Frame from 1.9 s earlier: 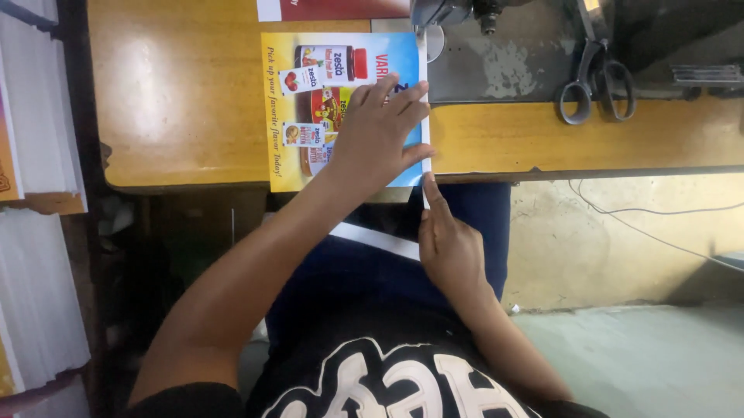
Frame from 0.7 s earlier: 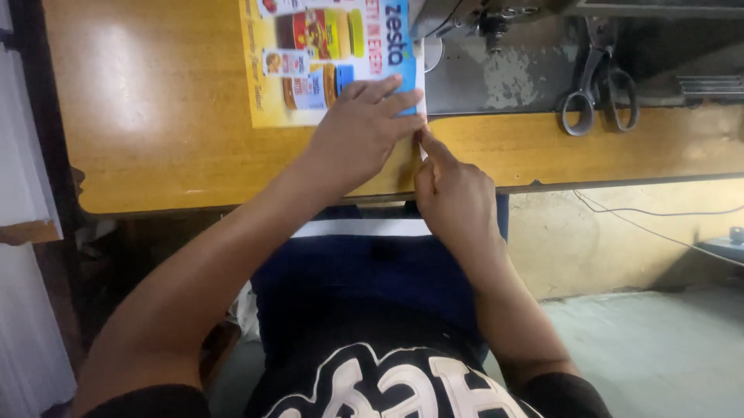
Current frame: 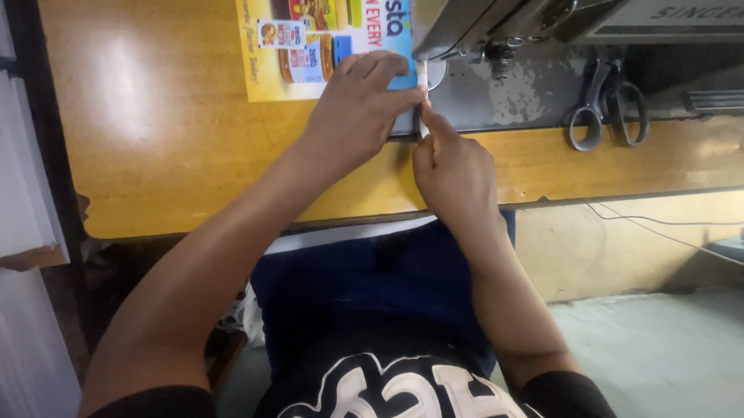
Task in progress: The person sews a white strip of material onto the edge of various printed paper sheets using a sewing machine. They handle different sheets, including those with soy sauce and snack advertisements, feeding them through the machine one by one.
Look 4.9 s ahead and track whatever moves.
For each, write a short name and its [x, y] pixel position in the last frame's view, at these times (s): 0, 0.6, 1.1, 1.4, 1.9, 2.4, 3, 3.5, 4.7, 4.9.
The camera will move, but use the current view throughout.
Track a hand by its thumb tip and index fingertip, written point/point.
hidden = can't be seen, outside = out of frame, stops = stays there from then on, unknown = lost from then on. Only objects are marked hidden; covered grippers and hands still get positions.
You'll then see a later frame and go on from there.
yellow and blue Zesta jam sheet: [328, 33] [324, 57] outside stops
purple and orange cocoa sheet: hidden hidden hidden hidden hidden hidden outside outside [335, 190] [342, 192]
long white strip: [423, 116] [428, 167] [429, 196] [430, 203] [429, 195] [430, 191] [426, 173] [426, 181] [426, 127] [434, 179]
left hand: [387, 105]/[417, 97] [418, 140]/[426, 125] [435, 159]/[430, 135] [437, 191]/[431, 157] [437, 176]/[430, 141] [432, 160]/[430, 122] [4, 178]/outside outside [429, 181]/[422, 176] [439, 192]/[418, 180]
right hand: [431, 142]/[424, 107] [440, 209]/[431, 172] [433, 261]/[435, 221] [438, 259]/[435, 218] [436, 251]/[435, 209] [437, 243]/[434, 194] [437, 238]/[436, 196] [435, 241]/[432, 202] [441, 234]/[429, 210] [442, 234]/[443, 197]

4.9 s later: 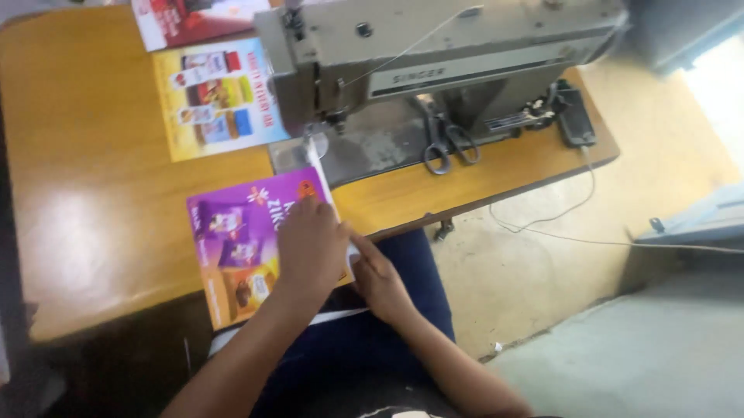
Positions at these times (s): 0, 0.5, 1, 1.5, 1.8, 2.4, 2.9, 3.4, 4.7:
purple and orange cocoa sheet: [265, 244] [262, 233] [261, 222] [274, 208] [272, 209] [272, 209] [253, 215] [245, 198] [218, 139]
long white strip: [338, 218] [343, 240] [341, 238] [337, 220] [340, 222] [338, 229] [335, 237] [331, 221] [313, 171]
left hand: [344, 226]/[325, 221] [328, 223]/[323, 198] [325, 214]/[320, 192] [326, 214]/[333, 181] [329, 212]/[327, 188] [338, 228]/[328, 189] [343, 224]/[320, 192] [336, 208]/[318, 182] [297, 174]/[307, 165]
right hand: [356, 258]/[351, 232] [352, 260]/[345, 231] [350, 265]/[344, 230] [349, 283]/[343, 239] [347, 275]/[346, 239] [356, 288]/[350, 242] [350, 273]/[335, 245] [346, 260]/[333, 229] [326, 195]/[318, 176]

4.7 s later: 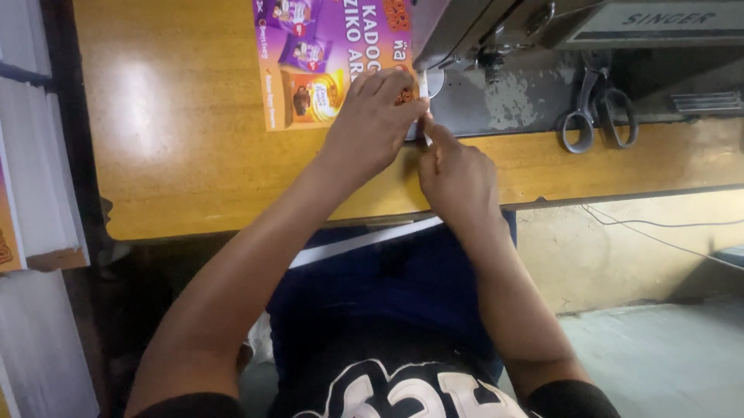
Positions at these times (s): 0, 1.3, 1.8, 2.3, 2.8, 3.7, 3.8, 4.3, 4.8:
yellow biscuit sheet: outside outside outside outside outside [236, 229] [298, 207] [356, 194] [353, 182]
long white strip: [425, 116] [434, 199] [431, 183] [431, 179] [425, 188] [432, 199] [433, 195] [439, 183] [434, 200]
left hand: [405, 116]/[420, 107] [449, 206]/[434, 173] [446, 188]/[433, 152] [434, 176]/[432, 136] [18, 319]/outside [305, 207]/[306, 197] [376, 196]/[378, 189] [454, 200]/[434, 186] [425, 179]/[426, 166]
right hand: [433, 151]/[426, 122] [439, 262]/[433, 223] [438, 249]/[433, 210] [436, 238]/[435, 203] [436, 244]/[433, 210] [438, 250]/[437, 209] [444, 246]/[440, 205] [460, 236]/[442, 201] [441, 246]/[439, 210]

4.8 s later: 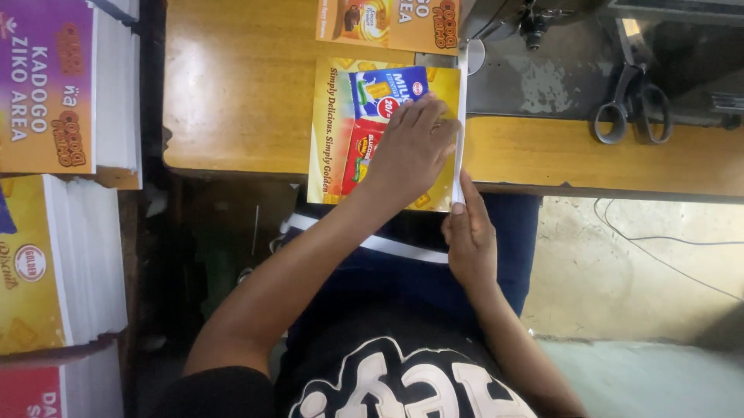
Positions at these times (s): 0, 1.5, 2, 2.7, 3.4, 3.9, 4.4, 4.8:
yellow biscuit sheet: [386, 135] [385, 130] [389, 97] [388, 91] [392, 63] [391, 33] [388, 17] hidden
long white strip: [459, 163] [458, 169] [458, 152] [458, 173] [459, 150] [459, 120] [461, 94] [476, 119]
left hand: [453, 143]/[456, 129] [465, 157]/[459, 120] [463, 127]/[461, 91] [465, 161]/[460, 132] [444, 155]/[461, 138] [439, 118]/[461, 108] [439, 88]/[461, 74] [456, 221]/[458, 182]
right hand: [461, 207]/[463, 175] [456, 212]/[462, 177] [453, 198]/[462, 164] [459, 220]/[460, 181] [461, 196]/[461, 159] [465, 154]/[461, 123] [466, 125]/[460, 96] [478, 137]/[480, 96]

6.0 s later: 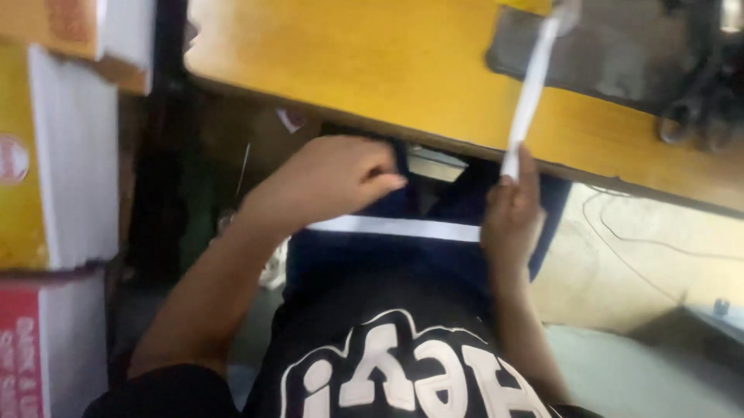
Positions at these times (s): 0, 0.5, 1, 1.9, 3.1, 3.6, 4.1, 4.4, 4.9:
red soy sauce sheet: [20, 348] [20, 348] [20, 348] hidden outside outside [406, 92] [436, 96] [441, 99]
long white strip: [515, 145] [527, 137] [524, 138] [526, 138] [518, 156] [519, 150] [523, 149] [524, 155] [532, 177]
left hand: [403, 190]/[377, 191] [539, 112]/[556, 67] [529, 143]/[542, 102] [538, 155]/[537, 112] [61, 349]/outside outside [529, 68]/[515, 60] [491, 160]/[527, 92] [474, 205]/[499, 147]
right hand: [509, 179]/[522, 144] [514, 192]/[525, 155] [502, 202]/[517, 167] [509, 198]/[519, 164] [490, 205]/[516, 169] [488, 206]/[515, 168] [509, 204]/[524, 161] [514, 207]/[525, 169] [524, 205]/[539, 162]

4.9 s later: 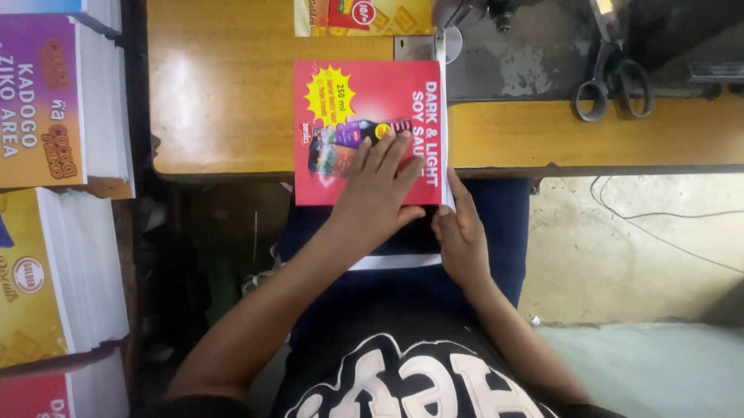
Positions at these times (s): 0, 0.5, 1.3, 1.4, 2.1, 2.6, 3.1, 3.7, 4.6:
red soy sauce sheet: [369, 132] [367, 121] [367, 122] [365, 121] [364, 94] [365, 85] [363, 84] [364, 66] [365, 32]
long white strip: [446, 180] [443, 170] [444, 161] [443, 163] [446, 148] [446, 149] [445, 152] [446, 136] [445, 100]
left hand: [418, 216]/[421, 161] [436, 149]/[434, 120] [436, 141]/[444, 116] [446, 148]/[443, 116] [447, 129]/[443, 90] [447, 155]/[444, 132] [436, 158]/[442, 151] [429, 139]/[440, 133] [427, 106]/[442, 103]
right hand: [446, 206]/[449, 166] [446, 210]/[449, 170] [442, 214]/[447, 176] [441, 216]/[445, 175] [447, 201]/[449, 162] [451, 195]/[447, 160] [453, 197]/[447, 163] [454, 178]/[447, 143] [453, 134]/[446, 109]

